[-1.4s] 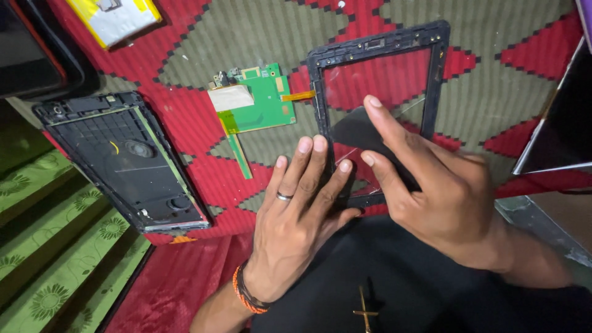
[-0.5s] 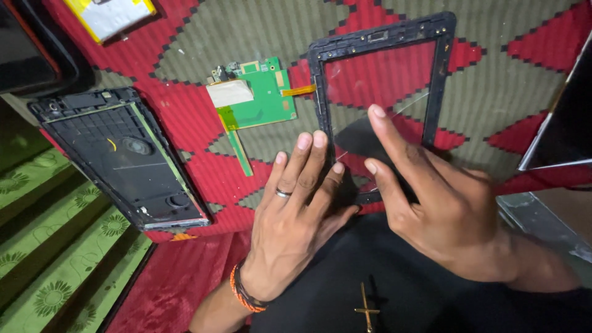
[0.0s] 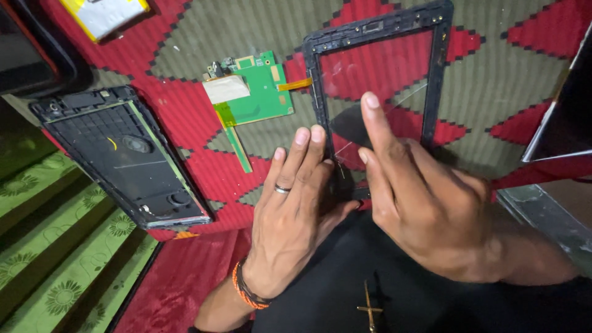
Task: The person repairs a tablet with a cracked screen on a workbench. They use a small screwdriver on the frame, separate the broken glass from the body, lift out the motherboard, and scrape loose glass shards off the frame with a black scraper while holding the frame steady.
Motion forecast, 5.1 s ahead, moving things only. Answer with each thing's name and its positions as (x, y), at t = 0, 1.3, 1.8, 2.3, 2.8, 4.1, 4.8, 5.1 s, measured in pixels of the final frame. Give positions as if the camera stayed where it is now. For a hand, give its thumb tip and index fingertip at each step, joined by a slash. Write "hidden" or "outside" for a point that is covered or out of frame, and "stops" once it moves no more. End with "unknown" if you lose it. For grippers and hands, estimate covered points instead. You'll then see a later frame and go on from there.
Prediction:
black plastic scraper: (355, 128) (352, 162) (353, 167) (356, 180) (353, 178) (348, 81) (344, 81) (341, 111)
right hand: (367, 157)/(367, 104) (364, 183)/(357, 137) (367, 188)/(362, 142) (367, 201)/(362, 160) (367, 202)/(359, 162) (362, 107)/(366, 81) (365, 112)/(358, 85) (357, 132)/(350, 79)

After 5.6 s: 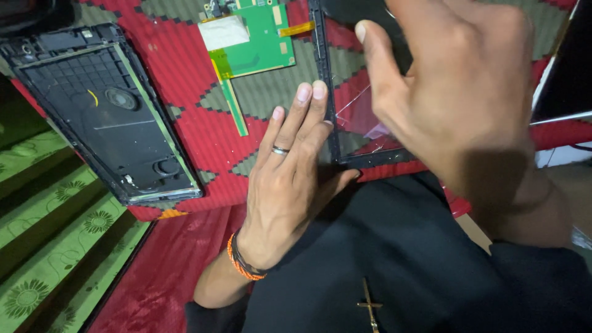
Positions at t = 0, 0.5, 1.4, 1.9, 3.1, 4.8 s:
black plastic scraper: (370, 11) (363, 33) (434, 28) (412, 33) (413, 115) hidden
left hand: (350, 174)/(327, 123) (351, 175)/(328, 123) (342, 143)/(333, 101) (341, 130)/(331, 89) (331, 175)/(313, 141) (295, 144)/(298, 131)
right hand: (375, 42)/(380, 11) (373, 63)/outside (431, 68)/outside (411, 62)/(445, 30) (414, 130)/(435, 108) unknown

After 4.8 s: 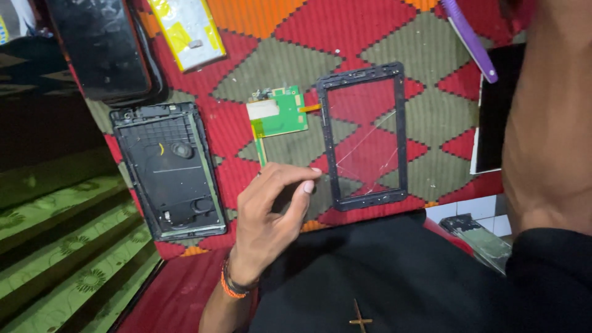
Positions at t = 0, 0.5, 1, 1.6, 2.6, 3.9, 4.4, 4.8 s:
black tablet frame with cracked glass: (364, 137) (364, 137) (364, 137) (360, 147) (355, 114) (357, 108) (352, 108) (352, 108)
green motherboard: (278, 114) (278, 114) (278, 116) (280, 119) (263, 84) (258, 83) stops
left hand: (308, 184)/(311, 174) (265, 154)/(262, 132) (265, 146)/(268, 103) (266, 150)/(269, 99) (247, 121)/(241, 72) (351, 181)/(361, 176) (354, 179)/(358, 173) (350, 180)/(353, 174)

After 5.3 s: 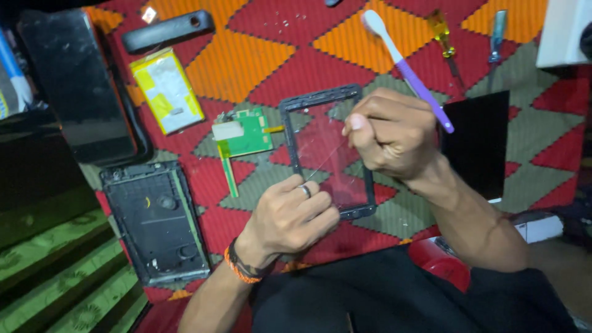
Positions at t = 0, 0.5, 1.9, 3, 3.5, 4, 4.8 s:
black tablet frame with cracked glass: (327, 155) (337, 153) (342, 153) (307, 159) (332, 149) (331, 149) (314, 164)
left hand: (330, 220)/(326, 215) (326, 224)/(326, 212) (330, 219)/(328, 212) (321, 219)/(318, 213) (187, 210)/(158, 195) (121, 223)/(87, 212) (108, 194)/(106, 191)
right hand: (355, 109)/(357, 136) (358, 111)/(363, 134) (351, 118)/(366, 135) (308, 126)/(319, 123) (357, 113)/(356, 114) (360, 106)/(356, 110) (347, 115)/(344, 116)

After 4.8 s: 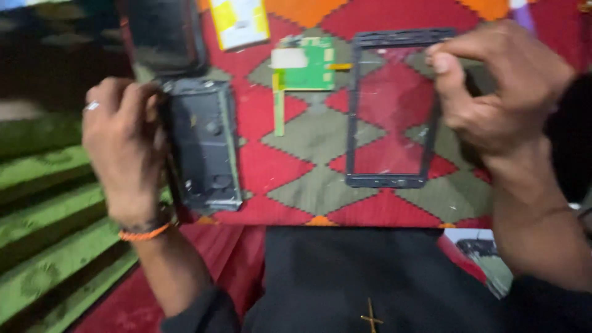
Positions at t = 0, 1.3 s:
black tablet frame with cracked glass: (396, 109) (434, 106)
thin rectangular metal rim: (202, 146) (311, 222)
left hand: (159, 105)/(157, 101) (272, 188)/(271, 182)
right hand: (453, 53)/(447, 55) (432, 325)/(423, 314)

